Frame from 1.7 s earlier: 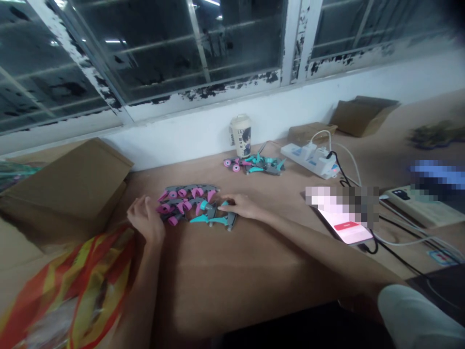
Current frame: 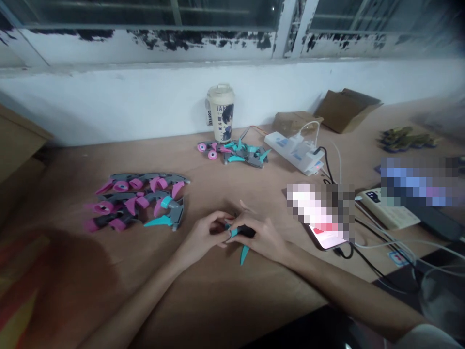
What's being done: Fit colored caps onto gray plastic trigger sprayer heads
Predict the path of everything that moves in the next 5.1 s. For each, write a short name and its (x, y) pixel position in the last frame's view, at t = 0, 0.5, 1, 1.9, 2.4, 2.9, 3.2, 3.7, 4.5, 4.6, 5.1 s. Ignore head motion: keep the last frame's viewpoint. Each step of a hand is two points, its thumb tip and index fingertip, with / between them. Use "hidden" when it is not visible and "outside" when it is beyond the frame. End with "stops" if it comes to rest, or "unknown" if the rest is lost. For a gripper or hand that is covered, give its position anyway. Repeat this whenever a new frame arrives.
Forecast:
gray sprayer head with teal cap and trigger: (240, 235) (240, 234) (240, 230) (239, 219) (237, 224) (238, 226) (239, 228) (238, 229) (240, 224) (240, 223) (244, 220)
small white round gasket: hidden hidden hidden (224, 215) (231, 221) (233, 223) hidden hidden hidden hidden hidden
left hand: (234, 232)/(236, 222) (233, 234)/(234, 223) (231, 226)/(229, 214) (221, 213)/(223, 219) (223, 221)/(223, 224) (225, 225)/(226, 226) (226, 227)/(228, 229) (228, 229)/(226, 238) (227, 220)/(230, 226) (228, 222)/(233, 226) (234, 227)/(240, 220)
right hand: (229, 240)/(231, 234) (230, 238)/(235, 231) (235, 228)/(236, 227) (234, 227)/(246, 221) (232, 233)/(244, 227) (233, 234)/(243, 231) (233, 235)/(246, 236) (233, 237)/(246, 238) (236, 234)/(253, 232) (237, 232)/(253, 232) (242, 231)/(259, 234)

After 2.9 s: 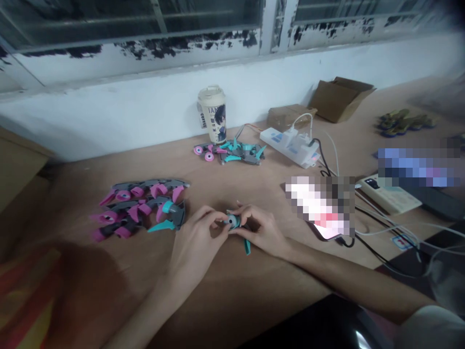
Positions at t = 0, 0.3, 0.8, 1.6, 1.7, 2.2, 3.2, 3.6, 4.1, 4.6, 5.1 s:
gray sprayer head with teal cap and trigger: (239, 224) (239, 226) (238, 227) (239, 222) (238, 222) (242, 218) (238, 222) (240, 221) (242, 224) (220, 197) (162, 221)
small white round gasket: (232, 222) hidden hidden hidden hidden hidden (236, 219) (238, 217) (239, 221) (218, 192) hidden
left hand: (225, 225)/(226, 225) (225, 226)/(228, 228) (228, 227)/(227, 237) (225, 219)/(230, 224) (226, 221)/(232, 224) (233, 226)/(238, 219) (234, 223)/(234, 221) (234, 234)/(236, 221) (241, 234)/(239, 221) (232, 238)/(229, 248) (234, 240)/(234, 242)
right hand: (232, 233)/(243, 228) (233, 234)/(246, 233) (233, 235)/(246, 235) (236, 232)/(252, 229) (236, 230)/(252, 228) (241, 228)/(258, 230) (239, 232)/(255, 232) (241, 231)/(255, 225) (244, 231)/(261, 234) (216, 201)/(218, 188) (154, 218)/(151, 195)

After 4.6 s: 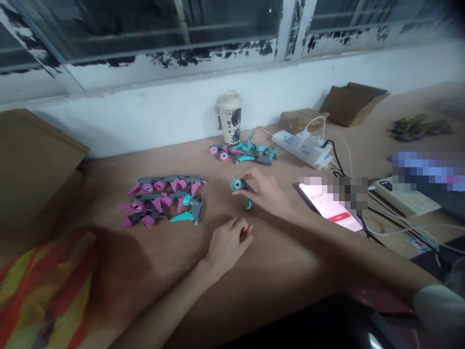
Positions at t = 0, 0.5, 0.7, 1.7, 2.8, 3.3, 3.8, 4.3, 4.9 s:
gray sprayer head with teal cap and trigger: (241, 188) (191, 206) (210, 204) stops
gray sprayer head with teal cap and trigger: hidden hidden hidden hidden hidden hidden (257, 208) (244, 223) (241, 219)
pile of teal, pink and gray sprayer heads: (243, 153) (243, 153) (243, 153) (243, 153) (241, 158) (253, 169) (261, 170) stops
left hand: (248, 229)/(245, 238) (249, 232)/(249, 234) (249, 232)/(248, 233) (237, 216)/(233, 197) unknown
right hand: (235, 194)/(237, 182) (178, 206)/(176, 186) (221, 177)/(224, 166) (259, 158)/(263, 154) (248, 151)/(249, 146) (262, 160)/(264, 152) (257, 215)/(245, 195) (251, 241)/(233, 218) (275, 174)/(277, 171)

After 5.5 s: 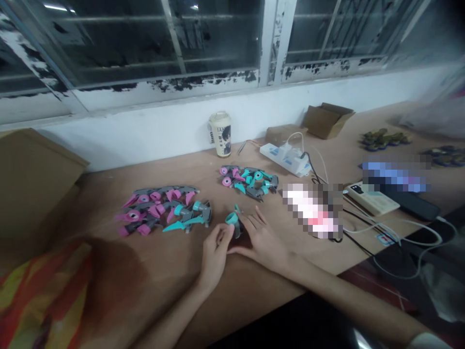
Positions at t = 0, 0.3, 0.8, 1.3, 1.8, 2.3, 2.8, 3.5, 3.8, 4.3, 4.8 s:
gray sprayer head with teal cap and trigger: (235, 223) (246, 230) (243, 239) (245, 237) (246, 240) (246, 243) (246, 240) (244, 239) (245, 239) stops
left hand: (232, 230)/(234, 236) (230, 229)/(235, 236) (237, 240)/(238, 230) (239, 239)/(240, 230) (238, 241)/(240, 232) (240, 240)/(239, 234) (235, 241)/(236, 245) (236, 232)/(235, 238) (236, 234)/(231, 239) (236, 239)/(237, 238) (236, 239)/(238, 238)
right hand: (231, 247)/(232, 218) (242, 238)/(241, 224) (239, 241)/(236, 235) (241, 248)/(241, 239) (239, 250)/(242, 237) (239, 253)/(242, 239) (238, 247)/(241, 236) (237, 247)/(239, 229) (237, 248)/(238, 230) (239, 244)/(241, 230) (240, 244)/(240, 231)

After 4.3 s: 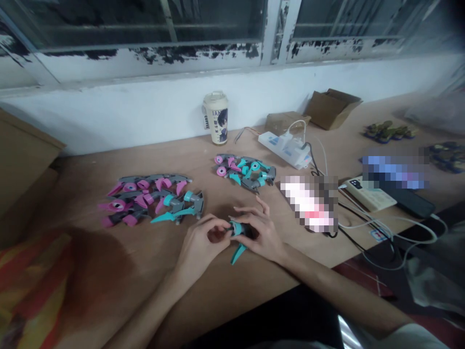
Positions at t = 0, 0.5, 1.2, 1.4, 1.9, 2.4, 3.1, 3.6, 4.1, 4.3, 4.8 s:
gray sprayer head with teal cap and trigger: (240, 234) (241, 234) (241, 233) (239, 233) (239, 233) (222, 221) (175, 212) stops
gray sprayer head with teal cap and trigger: hidden hidden hidden hidden hidden hidden (264, 179) (268, 177) (268, 171) (271, 170) (234, 229)
left hand: (228, 233)/(229, 231) (228, 233)/(230, 231) (234, 232)/(235, 232) (232, 239)/(239, 234) (235, 245)/(233, 235) (216, 227)/(212, 224) (228, 232)/(223, 243) (225, 224)/(222, 229) (225, 226)/(224, 229) (226, 226)/(225, 229) (231, 233)/(232, 225)
right hand: (231, 239)/(233, 224) (232, 238)/(233, 225) (232, 239)/(234, 224) (232, 241)/(235, 225) (231, 243)/(234, 226) (217, 225)/(219, 215) (184, 193)/(189, 178) (266, 182)/(264, 175) (264, 175)/(264, 170) (267, 178)/(267, 169) (235, 239)/(229, 225)

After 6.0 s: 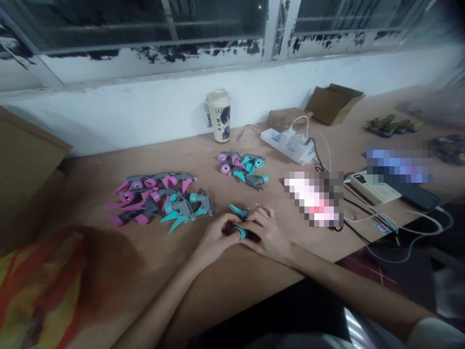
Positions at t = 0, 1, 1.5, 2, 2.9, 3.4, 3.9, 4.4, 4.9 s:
gray sprayer head with teal cap and trigger: (243, 228) (243, 218) (246, 218) (242, 220) (244, 221) stops
left hand: (240, 234)/(242, 225) (239, 233)/(243, 221) (241, 232)/(244, 223) (244, 233)/(243, 224) (237, 227)/(240, 226) (235, 228)/(240, 227) (233, 225)/(240, 227) (230, 225)/(235, 224) (236, 232)/(245, 229)
right hand: (240, 238)/(237, 229) (244, 227)/(240, 215) (244, 227)/(239, 218) (243, 227)/(239, 218) (241, 231)/(239, 219) (242, 231)/(237, 221) (241, 232)/(238, 219) stops

